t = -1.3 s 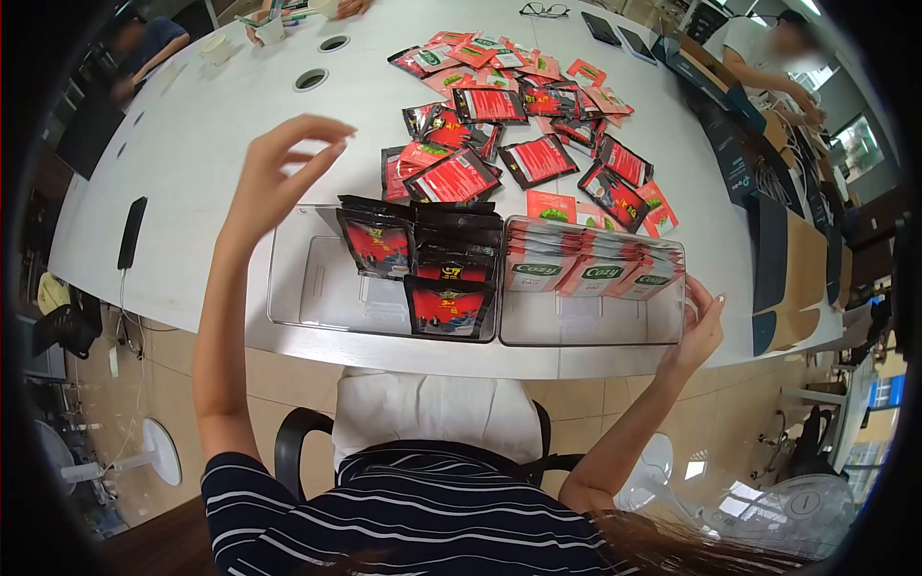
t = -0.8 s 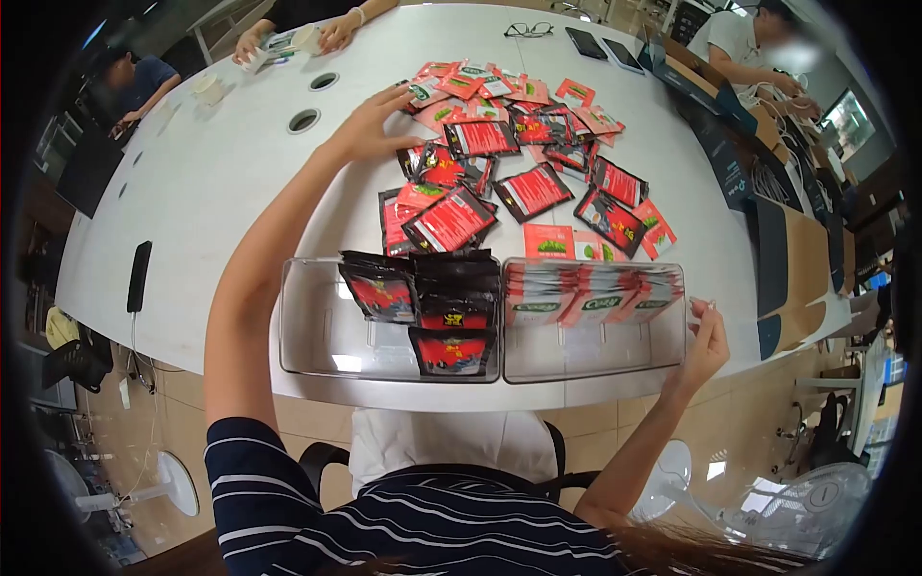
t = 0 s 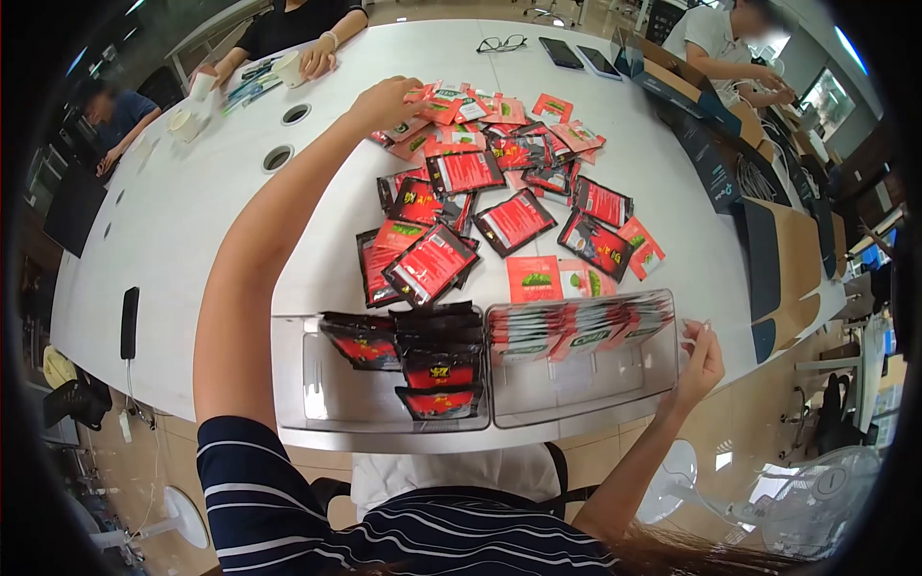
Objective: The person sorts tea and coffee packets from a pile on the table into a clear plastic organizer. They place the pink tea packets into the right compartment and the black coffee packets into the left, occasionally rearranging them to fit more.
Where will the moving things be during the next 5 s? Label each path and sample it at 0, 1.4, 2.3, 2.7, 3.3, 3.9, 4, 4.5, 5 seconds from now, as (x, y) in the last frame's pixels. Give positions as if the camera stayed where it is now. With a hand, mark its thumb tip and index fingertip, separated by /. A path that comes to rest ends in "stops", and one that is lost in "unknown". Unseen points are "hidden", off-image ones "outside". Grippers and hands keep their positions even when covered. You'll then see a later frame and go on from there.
pink Cozy tea packet: (641, 248) (641, 248) (669, 254) (614, 338) (521, 354) stops
pink Cozy tea packet: hidden (323, 104) (484, 461) (482, 461) (481, 464) (479, 457) (492, 458) (651, 381) (583, 356)
left hand: (425, 105)/(419, 83) (302, 101)/(300, 81) (467, 456)/(470, 458) (464, 459)/(466, 455) (465, 463)/(466, 458) (470, 452)/(476, 459) (468, 460)/(483, 459) (454, 462)/(471, 467) (455, 459)/(477, 458)
right hand: (707, 329)/(690, 324) (686, 312)/(684, 298) (675, 273)/(679, 250) (625, 353)/(636, 336) (526, 373)/(524, 339) (520, 481)/(500, 464) (534, 481)/(509, 467) (693, 401)/(693, 378) (610, 376)/(590, 345)

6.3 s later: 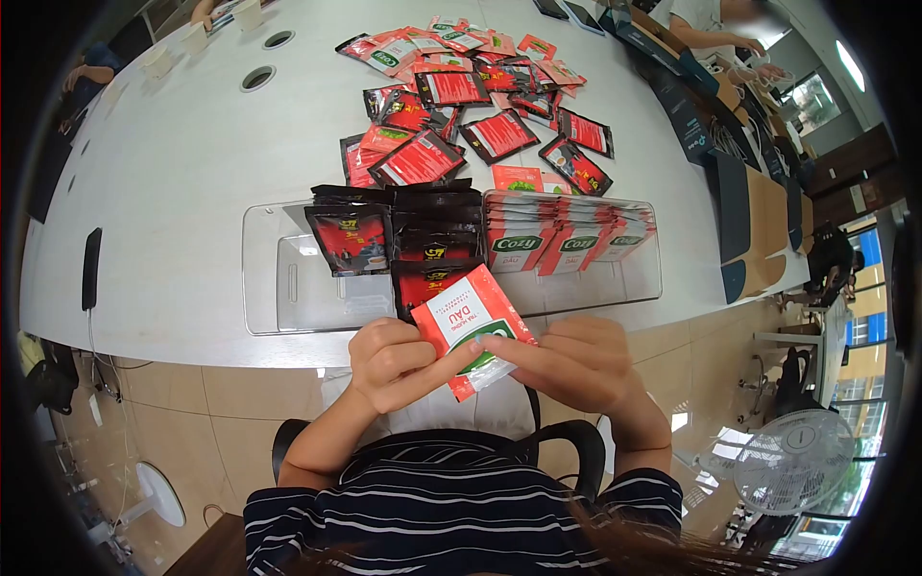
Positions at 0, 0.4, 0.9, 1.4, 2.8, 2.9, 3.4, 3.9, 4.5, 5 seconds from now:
pink Cozy tea packet: (473, 330) (616, 253) (623, 253) stops
black and red coffee packet: (406, 114) (406, 114) (406, 114) (406, 114) (406, 114) (406, 114) (413, 106) (423, 54) (470, 89) (377, 325)
left hand: (449, 360)/(479, 343) (464, 349)/(484, 344) (464, 345)/(485, 338) (463, 344)/(486, 338) (331, 145)/(334, 132) (371, 104)/(373, 86) (412, 117)/(385, 101) (415, 43)/(398, 41) (458, 75)/(444, 66) (302, 343)/(324, 346)
right hand: (517, 375)/(501, 342) (626, 293)/(648, 276) (640, 263)/(640, 236) (631, 256)/(644, 223) (719, 287)/(695, 254) (719, 289)/(696, 256) (709, 276)/(689, 254) (703, 273)/(688, 256) (699, 268)/(687, 257) (669, 326)/(640, 280)

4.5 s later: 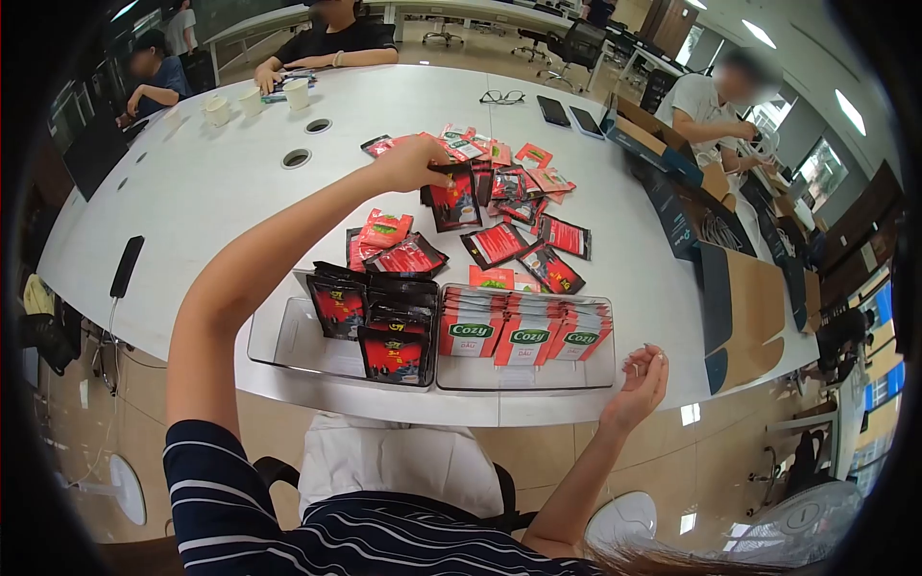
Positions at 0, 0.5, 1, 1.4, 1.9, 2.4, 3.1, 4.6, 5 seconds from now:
black and red coffee packet: hidden hidden (345, 364) (323, 327) (312, 315) (314, 318) hidden hidden hidden
black and red coffee packet: (454, 197) (323, 340) (272, 393) (205, 284) (215, 292) (226, 313) (269, 310) (298, 331) (291, 332)
black and red coffee packet: hidden hidden hidden (182, 260) (196, 262) (205, 318) (250, 331) (223, 299) (216, 294)
left hand: (446, 185)/(437, 175) (277, 350)/(288, 353) (256, 379)/(252, 390) (193, 298)/(198, 286) (201, 301)/(202, 291) (207, 320)/(196, 318) (233, 330)/(225, 316) (200, 300)/(203, 293) (203, 308)/(195, 294)
right hand: (661, 357)/(649, 347) (559, 392)/(544, 355) (334, 375)/(350, 320) (320, 332)/(332, 275) (328, 328)/(317, 302) (340, 317)/(313, 266) (302, 314)/(305, 268) (331, 344)/(322, 301) (335, 349)/(303, 270)

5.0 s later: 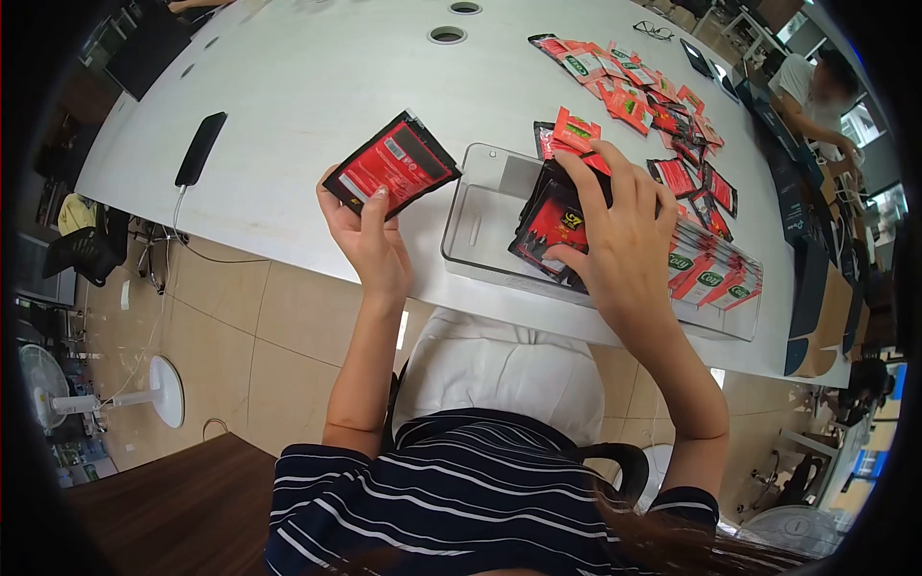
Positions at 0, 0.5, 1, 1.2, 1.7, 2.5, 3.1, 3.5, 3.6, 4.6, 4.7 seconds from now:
black and red coffee packet: (552, 233) (534, 243) (543, 252) (543, 252) (543, 252) hidden hidden hidden hidden hidden hidden
black and red coffee packet: (393, 168) (405, 161) (433, 177) (443, 184) (517, 187) (500, 247) (552, 244) (537, 245) stops
left hand: (371, 185)/(352, 166) (402, 179)/(366, 166) (423, 197)/(407, 198) (436, 203)/(422, 221) (440, 192)/(419, 140) (440, 193)/(452, 183) (442, 191)/(456, 183) (441, 191)/(456, 184) stops
right hand: (561, 257)/(569, 160) (550, 253)/(525, 166) (557, 239)/(529, 215) (554, 218)/(544, 183) (541, 211)/(551, 173) (516, 242)/(499, 218) (578, 245)/(558, 203) (552, 255)/(519, 204) (554, 254)/(515, 170) (562, 251)/(522, 146) (563, 254)/(527, 148)

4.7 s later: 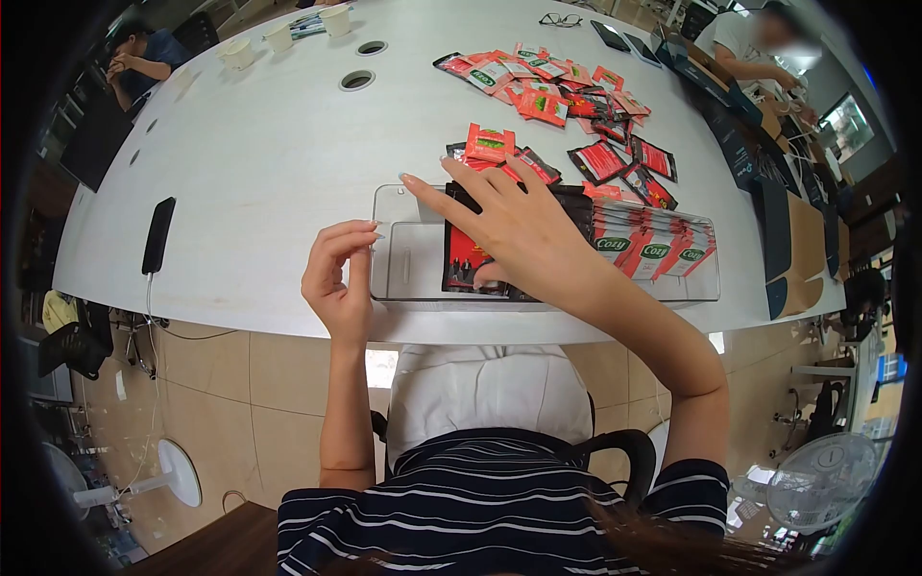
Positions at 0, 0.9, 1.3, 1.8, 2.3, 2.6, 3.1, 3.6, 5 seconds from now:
bunch of pink tea packets: hidden hidden hidden hidden hidden (508, 75) (508, 75) (501, 81) (540, 89)
left hand: (362, 243)/(370, 235) (370, 242)/(356, 197) (410, 248)/(378, 179) (412, 248)/(378, 181) unknown
right hand: (486, 269)/(414, 182) (741, 250)/(730, 225) (744, 264)/(713, 225) (758, 274)/(721, 231) (745, 264)/(719, 241) (740, 258)/(718, 244) (734, 259)/(726, 248) stops

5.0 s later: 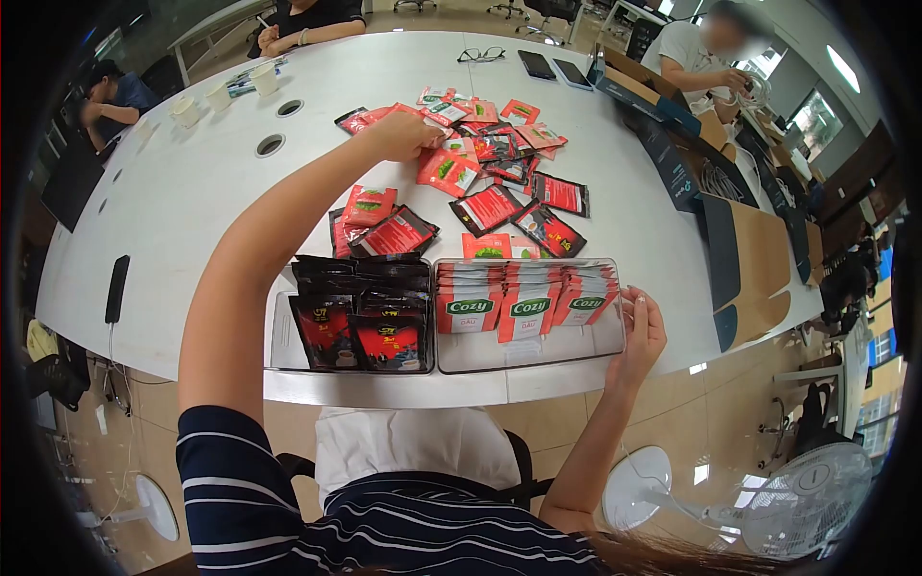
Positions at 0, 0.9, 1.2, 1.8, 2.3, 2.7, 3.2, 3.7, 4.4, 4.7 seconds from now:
bunch of pink tea packets: (429, 138) (201, 268) (203, 286) (206, 286) (206, 290) (205, 295) (206, 296) (194, 306) (392, 410) (414, 420)
pink Cozy tea packet: (524, 249) (524, 249) (533, 241) (616, 224) (638, 231) (519, 300) (459, 324) stops
pink Cozy tea packet: hidden (198, 246) (197, 257) (201, 258) (198, 263) (199, 264) (204, 265) (190, 277) (435, 380) (472, 386)
left hand: (416, 145)/(441, 139) (200, 292)/(194, 276) (203, 300)/(198, 286) (203, 302)/(201, 290) (201, 302)/(200, 293) (203, 307)/(200, 297) (206, 312)/(205, 302) (202, 328)/(191, 315) (398, 416)/(412, 382) (421, 421)/(419, 380)
right hand: (643, 298)/(633, 289) (584, 238)/(566, 247) (550, 253)/(540, 221) (626, 225)/(616, 212) (671, 261)/(655, 223) (539, 314)/(543, 237) (477, 334)/(444, 298) (470, 328)/(447, 276) (426, 403)/(418, 343) (490, 398)/(477, 368)

